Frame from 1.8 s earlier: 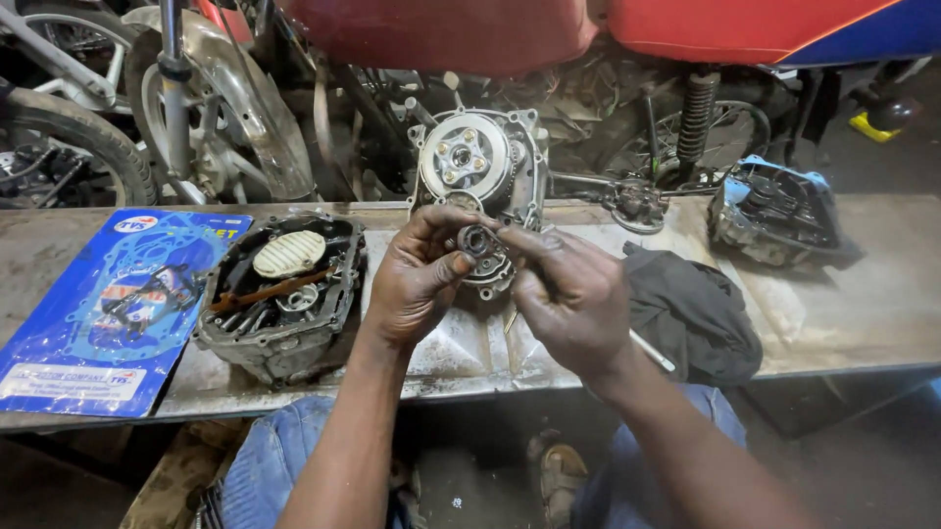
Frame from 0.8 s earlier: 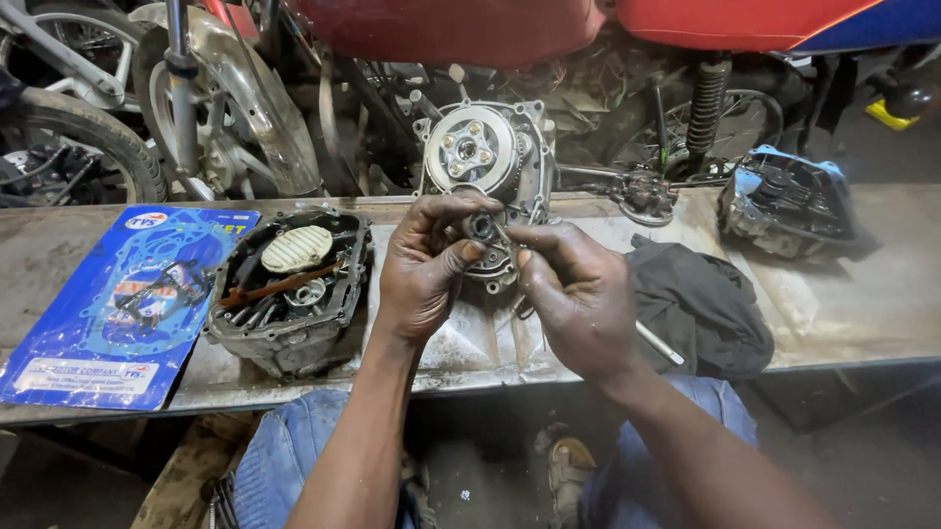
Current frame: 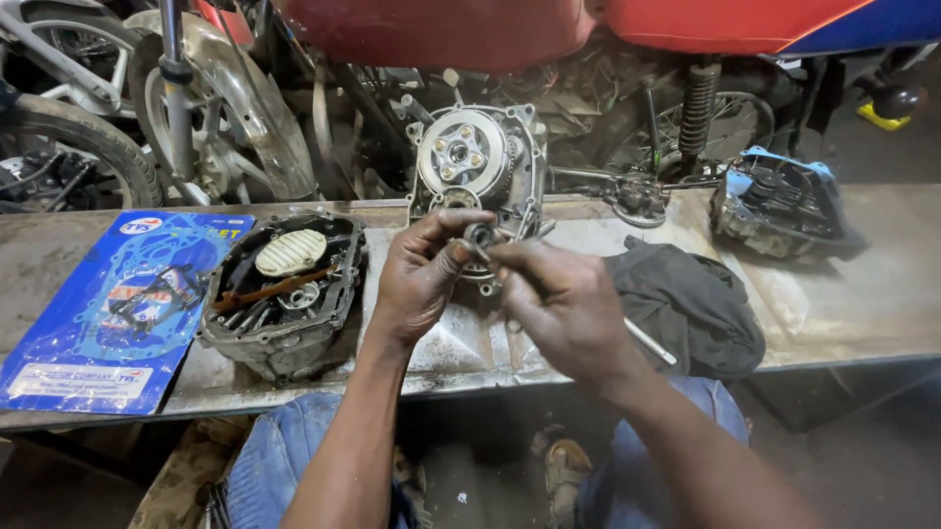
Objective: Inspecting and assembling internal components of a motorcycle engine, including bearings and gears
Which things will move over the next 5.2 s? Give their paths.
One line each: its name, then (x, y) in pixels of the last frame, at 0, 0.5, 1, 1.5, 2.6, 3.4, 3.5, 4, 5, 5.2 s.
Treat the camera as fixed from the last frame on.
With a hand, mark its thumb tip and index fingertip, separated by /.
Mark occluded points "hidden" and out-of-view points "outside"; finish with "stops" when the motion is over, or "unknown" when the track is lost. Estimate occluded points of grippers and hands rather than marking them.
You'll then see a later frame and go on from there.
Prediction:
bunch of metal keys: (485, 254) (472, 254) (527, 280) (510, 295) (507, 239) (509, 251) (506, 244) (544, 217) stops
left hand: (471, 240)/(486, 212) (470, 241)/(488, 215) (447, 227)/(472, 200) (494, 248)/(513, 285) (508, 245)/(528, 269) (505, 240)/(507, 264) (496, 238)/(512, 256) (475, 203)/(459, 189) (503, 225)/(489, 203) (510, 228)/(491, 198)
right hand: (501, 281)/(480, 267) (504, 281)/(482, 265) (528, 239)/(503, 223) (488, 268)/(483, 255) (501, 259)/(510, 256) (501, 258)/(495, 248) (496, 259)/(490, 246) (537, 220)/(542, 206) (529, 220)/(530, 209) (530, 219)/(534, 206)

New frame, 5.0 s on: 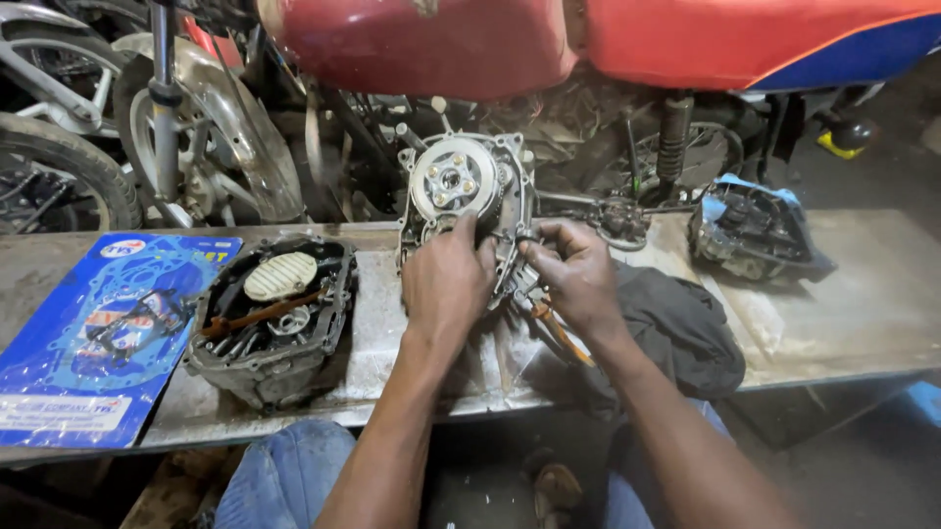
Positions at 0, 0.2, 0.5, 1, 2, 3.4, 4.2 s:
bunch of metal keys: (529, 241) (530, 242) (533, 240) (528, 240) (532, 239) (512, 276) (502, 277)
left hand: (494, 251)/(479, 229) (501, 254)/(481, 224) (484, 231)/(441, 190) (469, 194)/(431, 150) (516, 176)/(487, 168) (504, 258)/(503, 288) (457, 231)/(500, 253)
right hand: (519, 246)/(519, 235) (520, 245)/(523, 232) (525, 246)/(525, 234) (520, 246)/(523, 236) (524, 245)/(527, 234) (494, 279)/(486, 265) (511, 251)/(502, 243)

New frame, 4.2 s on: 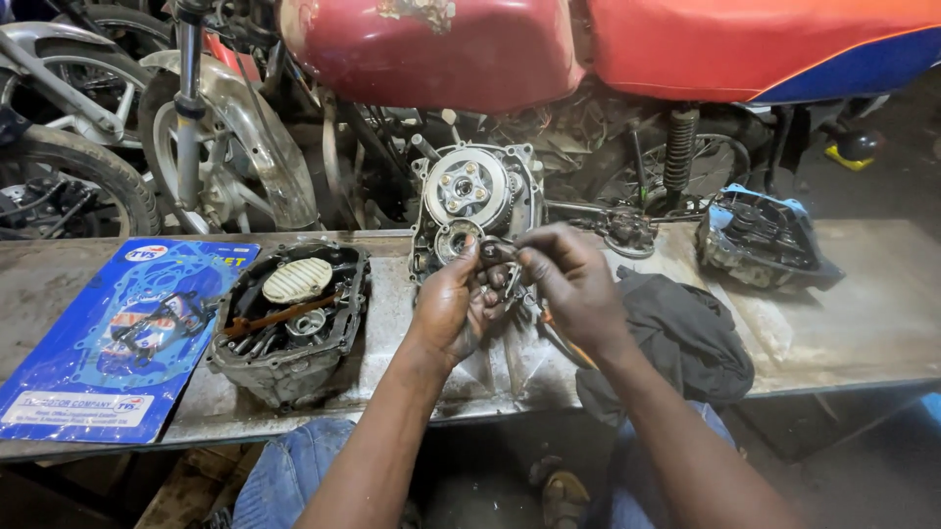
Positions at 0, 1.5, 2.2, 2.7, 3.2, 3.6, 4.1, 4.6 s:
small round metal bearing: (493, 256) hidden (505, 256) (489, 247) (496, 247) (487, 251) (494, 265) (493, 276)
bunch of metal keys: (513, 279) (511, 308) (531, 307) (558, 302) (537, 287) (565, 303) (547, 301) hidden
left hand: (470, 235)/(510, 257) (504, 254)/(514, 260) (521, 258)/(528, 238) (475, 239)/(500, 237) (481, 245)/(496, 227) (501, 255)/(496, 224) (509, 279)/(505, 255) (504, 283)/(499, 272)
right hand: (522, 254)/(513, 246) (504, 270)/(500, 286) (517, 253)/(511, 265) (554, 237)/(548, 262) (536, 251)/(525, 229) (556, 242)/(548, 233) (542, 263)/(536, 251) (502, 320)/(495, 312)

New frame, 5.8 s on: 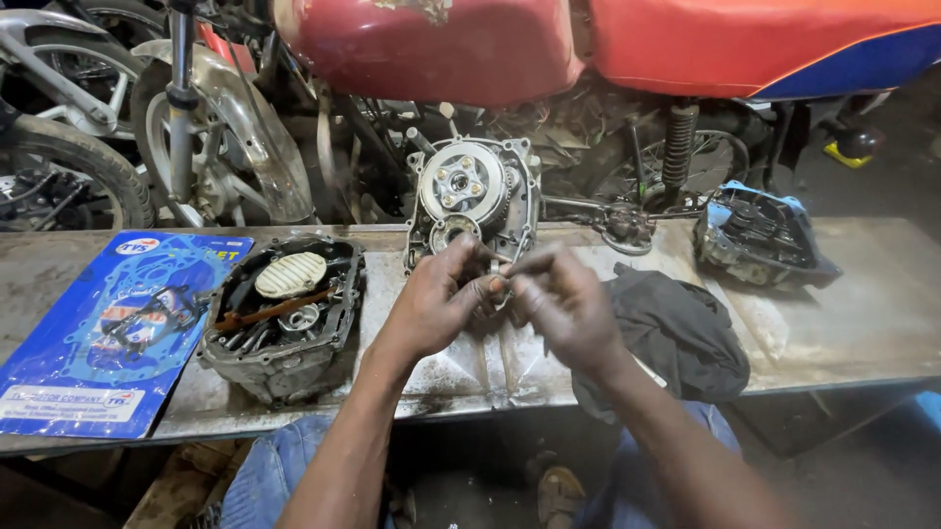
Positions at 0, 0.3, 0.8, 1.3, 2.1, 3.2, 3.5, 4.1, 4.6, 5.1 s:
bunch of metal keys: (503, 262) (527, 285) (520, 277) (535, 303) (529, 309) (505, 269) (504, 268) (504, 266) (504, 265) hidden
left hand: (505, 285)/(495, 270) (503, 287)/(491, 274) (499, 288)/(489, 277) (434, 236)/(429, 240) (396, 227)/(413, 226) (495, 246)/(508, 289) (512, 240)/(529, 285) (508, 261)/(498, 293) (500, 248)/(510, 282) (512, 254)/(504, 283)
right hand: (515, 286)/(505, 270) (538, 256)/(526, 251) (531, 258)/(520, 252) (521, 246)/(526, 211) (512, 256)/(504, 256) (495, 271)/(492, 260) (491, 279)/(487, 269) (496, 275)/(505, 271) (490, 274)/(488, 261) (500, 268)/(495, 260)

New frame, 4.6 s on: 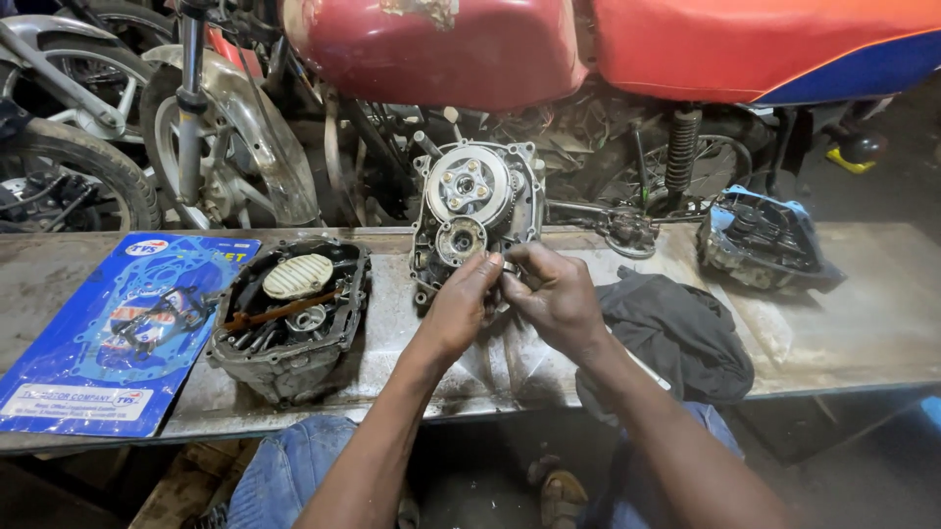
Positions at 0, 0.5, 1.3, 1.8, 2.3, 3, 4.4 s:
left hand: (505, 250)/(515, 284) (517, 257)/(508, 286) (502, 246)/(511, 281) (496, 253)/(498, 282) (517, 265)/(506, 291) (509, 266)/(493, 292) (511, 262)/(504, 299)

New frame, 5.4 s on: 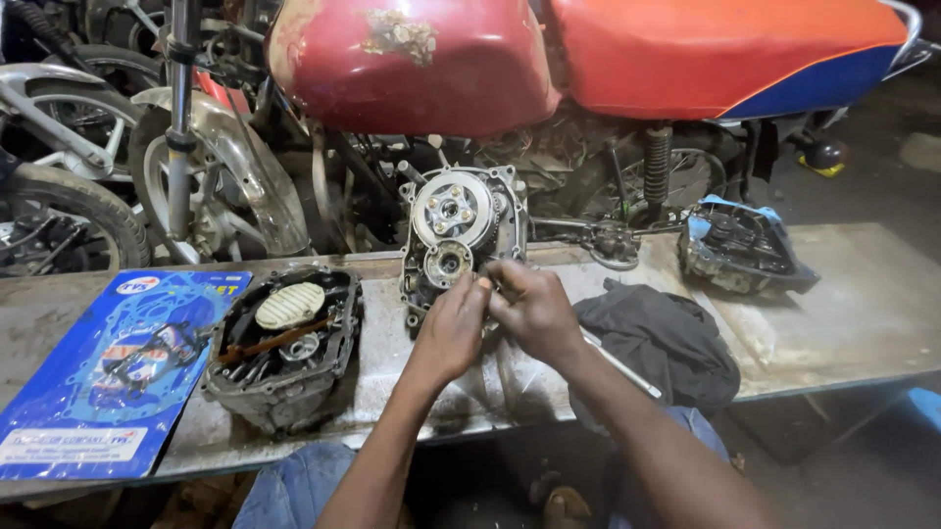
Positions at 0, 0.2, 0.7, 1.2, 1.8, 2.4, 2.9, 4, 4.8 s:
small round metal bearing: hidden hidden hidden hidden hidden (484, 272) (423, 259) (445, 264) (448, 266)
left hand: (492, 279)/(497, 309) (482, 279)/(494, 304) (492, 282)/(499, 303) (483, 285)/(485, 302) (489, 279)/(503, 292) (477, 263)/(493, 291) (405, 245)/(430, 264) (443, 249)/(474, 257) (442, 245)/(463, 253)
right hand: (478, 291)/(473, 280) (475, 294)/(467, 280) (469, 289)/(465, 277) (479, 296)/(469, 283) (475, 297)/(460, 285) (480, 293)/(474, 274) (502, 323)/(499, 327) (446, 274)/(434, 225) (452, 271)/(451, 232)

